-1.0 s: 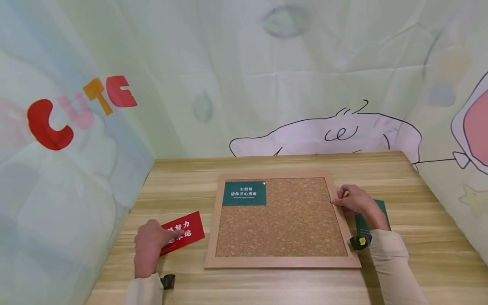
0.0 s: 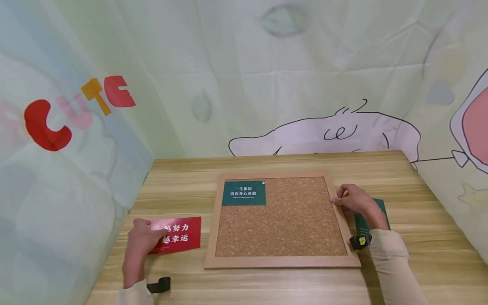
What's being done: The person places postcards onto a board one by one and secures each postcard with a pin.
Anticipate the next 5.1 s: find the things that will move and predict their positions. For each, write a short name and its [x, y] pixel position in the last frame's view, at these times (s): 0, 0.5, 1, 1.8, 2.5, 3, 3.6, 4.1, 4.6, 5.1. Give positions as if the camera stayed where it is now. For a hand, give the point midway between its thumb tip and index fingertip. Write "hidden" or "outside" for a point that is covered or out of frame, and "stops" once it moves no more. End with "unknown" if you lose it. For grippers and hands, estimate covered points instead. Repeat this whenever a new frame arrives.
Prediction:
red postcard with white Chinese text: [175, 235] [170, 229] [200, 220] [236, 223] [243, 229] stops
left hand: [150, 226] [145, 216] [172, 206] [210, 208] [217, 219] [218, 221] [213, 219] stops
right hand: [324, 199] [324, 199] [324, 199] [324, 199] [324, 199] [324, 199] [324, 199] [324, 199] [326, 195] [340, 184]

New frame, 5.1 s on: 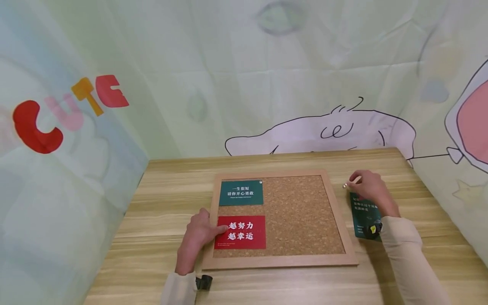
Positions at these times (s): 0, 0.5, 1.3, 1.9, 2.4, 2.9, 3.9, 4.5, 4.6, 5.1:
small silver pin: hidden hidden hidden hidden hidden [295, 185] [263, 215] [262, 215] [263, 215] [265, 212]
right hand: [337, 183] [335, 185] [336, 186] [338, 182] [316, 175] [286, 187] [254, 214] [253, 215] [253, 215] [255, 211]

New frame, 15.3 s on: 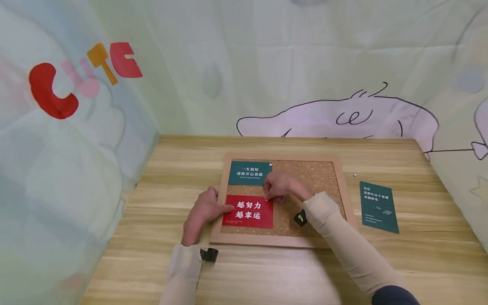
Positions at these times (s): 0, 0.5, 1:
right hand: [257, 196] [258, 190] [283, 172]

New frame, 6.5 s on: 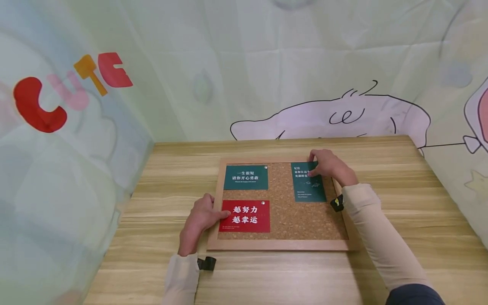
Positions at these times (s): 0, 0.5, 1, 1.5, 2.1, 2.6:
left hand: [214, 208] [214, 207] [216, 202] [240, 159] [277, 161] [282, 165]

